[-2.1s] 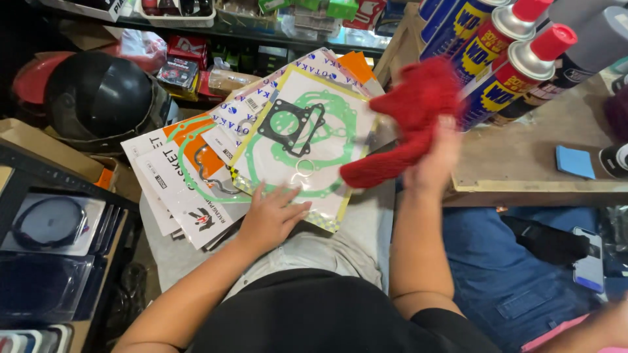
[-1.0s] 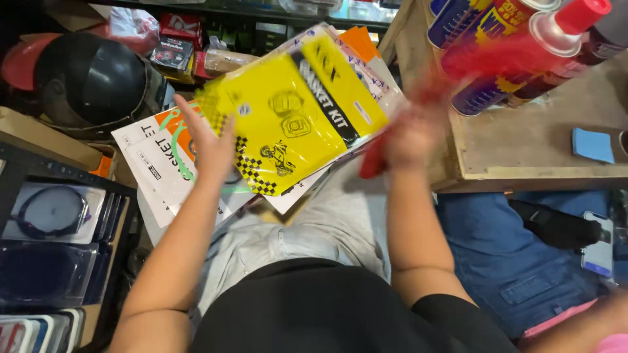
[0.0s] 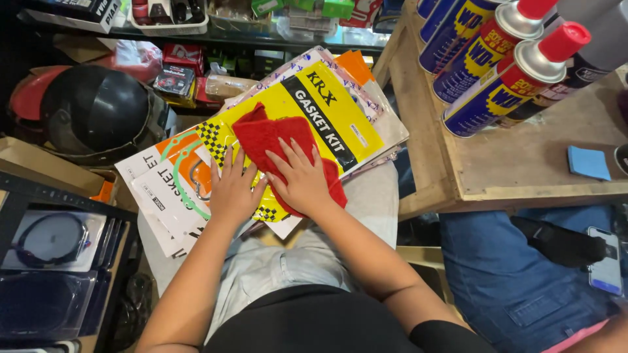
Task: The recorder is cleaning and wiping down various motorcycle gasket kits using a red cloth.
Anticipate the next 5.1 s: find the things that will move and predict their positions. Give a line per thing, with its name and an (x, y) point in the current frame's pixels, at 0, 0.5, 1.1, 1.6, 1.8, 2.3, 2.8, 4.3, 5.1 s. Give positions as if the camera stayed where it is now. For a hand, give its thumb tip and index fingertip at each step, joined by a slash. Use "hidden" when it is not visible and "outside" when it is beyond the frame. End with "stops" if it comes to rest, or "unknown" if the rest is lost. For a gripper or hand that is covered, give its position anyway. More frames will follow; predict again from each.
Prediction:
red cloth: (285, 152) (317, 133) (264, 136) (331, 95) (347, 117) (278, 175) (324, 106) (329, 116) (270, 124)
left hand: (265, 176)/(256, 166) (264, 177)/(257, 157) (265, 186)/(249, 150) (267, 180)/(249, 153) (268, 181)/(254, 155) (253, 177)/(245, 165) (257, 175)/(247, 156) (259, 177)/(245, 154) (254, 177)/(237, 156)
right hand: (269, 176)/(265, 151) (288, 142)/(297, 120) (239, 149)/(241, 124) (302, 100)/(315, 79) (319, 119)/(330, 100) (255, 189)/(252, 161) (298, 111)/(307, 90) (304, 118)/(311, 100) (245, 138)/(244, 117)

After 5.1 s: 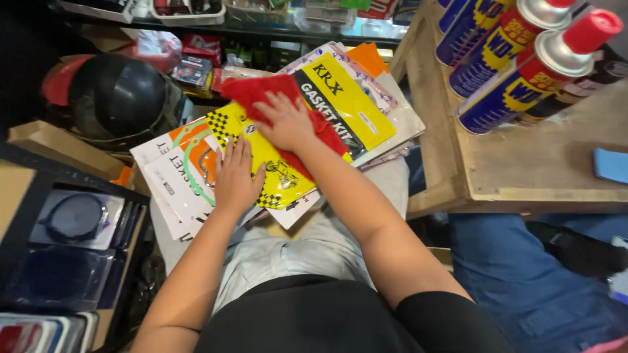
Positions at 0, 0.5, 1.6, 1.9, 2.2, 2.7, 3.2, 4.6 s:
red cloth: (282, 113) (332, 97) (354, 129) (340, 97) (311, 98) (265, 131) (340, 96) (344, 99)
yellow KRX gasket kit packet: (299, 127) (301, 133) (286, 130) (290, 129) (293, 130) (301, 128) (301, 129) (304, 134)
left hand: (263, 164)/(247, 142) (267, 163)/(252, 143) (266, 161)/(251, 141) (265, 162)/(249, 142) (265, 162)/(249, 143) (268, 166)/(251, 133) (278, 167)/(264, 143) (290, 218)/(297, 192)
right hand: (256, 125)/(256, 105) (304, 97)/(311, 79) (333, 127)/(342, 108) (316, 95)/(324, 77) (285, 104)/(287, 85) (250, 131)/(244, 122) (327, 89)/(333, 81) (331, 93)/(336, 85)

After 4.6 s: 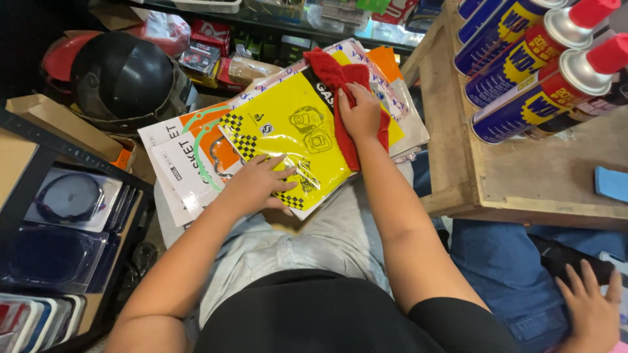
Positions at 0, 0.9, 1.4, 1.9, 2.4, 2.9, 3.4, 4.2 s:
red cloth: (351, 100) (350, 101) (353, 97) (378, 97) (395, 102) (391, 92) (387, 83) (290, 167)
yellow KRX gasket kit packet: (310, 130) (311, 130) (311, 130) (315, 143) (331, 146) (334, 110) (320, 121) (313, 128)
left hand: (289, 212)/(297, 187) (277, 191)/(290, 167) (276, 176)/(299, 165) (303, 208)/(320, 193) (231, 182)/(236, 149) (229, 101)/(229, 93) (279, 156)/(270, 132) (263, 166)/(257, 135)
right hand: (340, 92)/(345, 85) (342, 94)/(347, 89) (354, 90)/(355, 87) (375, 89)/(374, 73) (379, 77)/(375, 61) (410, 69)/(410, 57) (418, 64)/(417, 56) (257, 168)/(257, 138)

